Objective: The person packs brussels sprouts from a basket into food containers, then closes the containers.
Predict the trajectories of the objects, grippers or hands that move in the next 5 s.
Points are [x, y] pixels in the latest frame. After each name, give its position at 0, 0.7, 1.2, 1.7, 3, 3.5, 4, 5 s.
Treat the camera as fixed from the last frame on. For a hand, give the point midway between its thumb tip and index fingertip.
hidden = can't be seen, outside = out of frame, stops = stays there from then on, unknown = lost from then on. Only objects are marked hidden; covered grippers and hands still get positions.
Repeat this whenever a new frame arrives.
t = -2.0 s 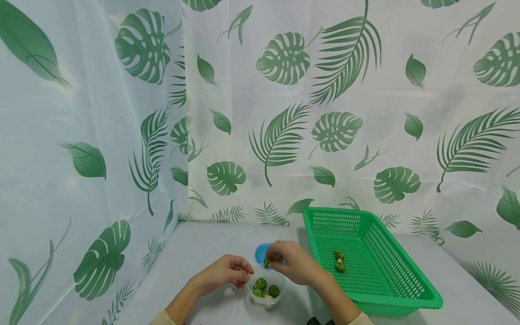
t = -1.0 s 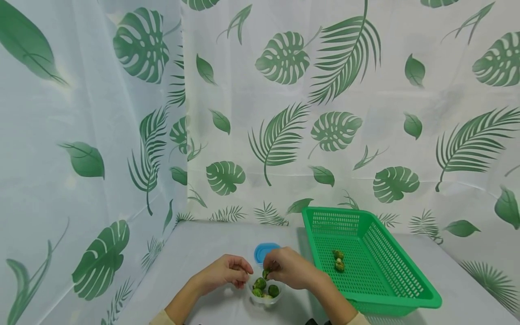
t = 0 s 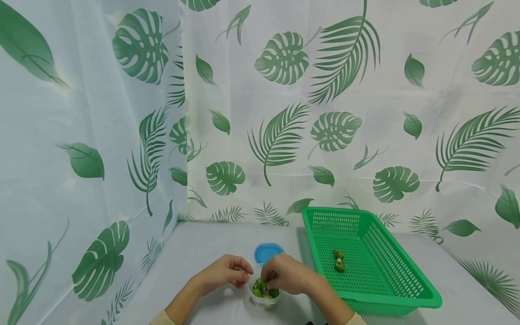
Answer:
right hand: [273, 286] [273, 287] [273, 287] [272, 276] [278, 245] [283, 236] [292, 224] [307, 211]

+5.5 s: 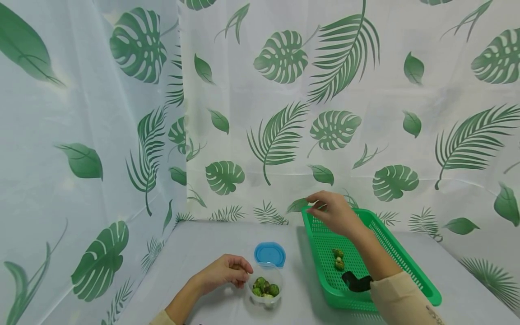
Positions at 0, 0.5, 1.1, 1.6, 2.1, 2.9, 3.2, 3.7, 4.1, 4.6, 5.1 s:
right hand: [315, 207] [319, 206] [325, 208] [330, 214] [333, 220] [335, 228] [336, 231] [339, 235] [341, 239] [342, 245] [343, 249]

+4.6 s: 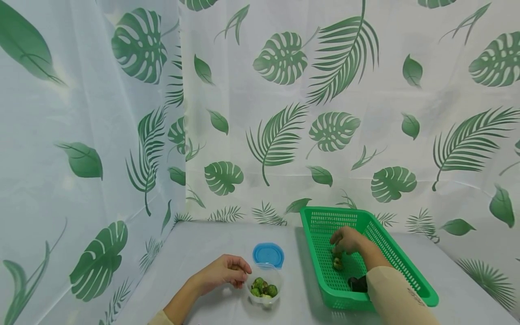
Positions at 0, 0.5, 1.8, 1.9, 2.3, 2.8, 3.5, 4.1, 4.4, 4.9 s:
green brussels sprout with pale stem: [337, 255] [336, 254] [336, 254] [336, 254] [336, 254] [335, 250] [334, 243] [327, 230] [324, 227] [317, 218]
right hand: [340, 246] [342, 250] [345, 253] [345, 253] [345, 253] [344, 249] [340, 239] [332, 230] [329, 225] [324, 218]

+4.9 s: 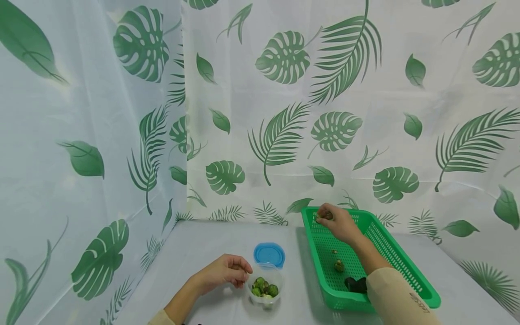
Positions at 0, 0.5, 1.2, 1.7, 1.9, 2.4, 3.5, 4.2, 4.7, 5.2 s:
green brussels sprout with pale stem: [318, 218] [305, 212] [289, 215] [282, 218] [280, 220] [273, 230] [269, 243] [269, 251] [268, 254] [267, 264]
right hand: [325, 218] [312, 211] [297, 215] [291, 218] [288, 220] [281, 230] [276, 243] [275, 251] [275, 254] [275, 265]

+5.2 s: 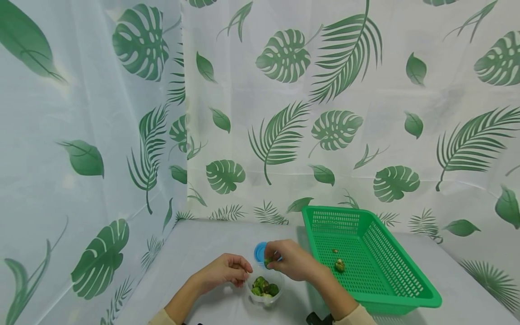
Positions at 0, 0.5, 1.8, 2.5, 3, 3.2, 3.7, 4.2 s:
green brussels sprout with pale stem: [267, 264] [267, 269] [267, 275] stops
right hand: [275, 264] [274, 269] [272, 273] [271, 271] [272, 259] [274, 255] [278, 239] [285, 229]

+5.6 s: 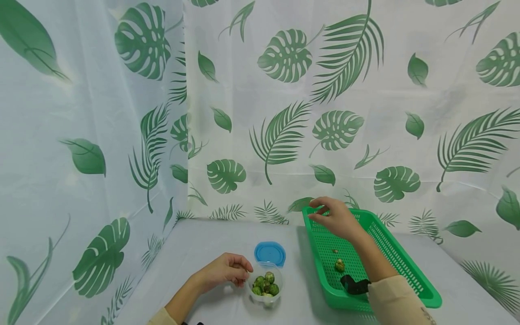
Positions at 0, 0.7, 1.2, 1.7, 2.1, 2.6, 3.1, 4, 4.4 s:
right hand: [317, 211] [329, 212] [333, 215] [335, 223] [335, 231] [337, 238] [339, 244] [343, 255] [344, 261]

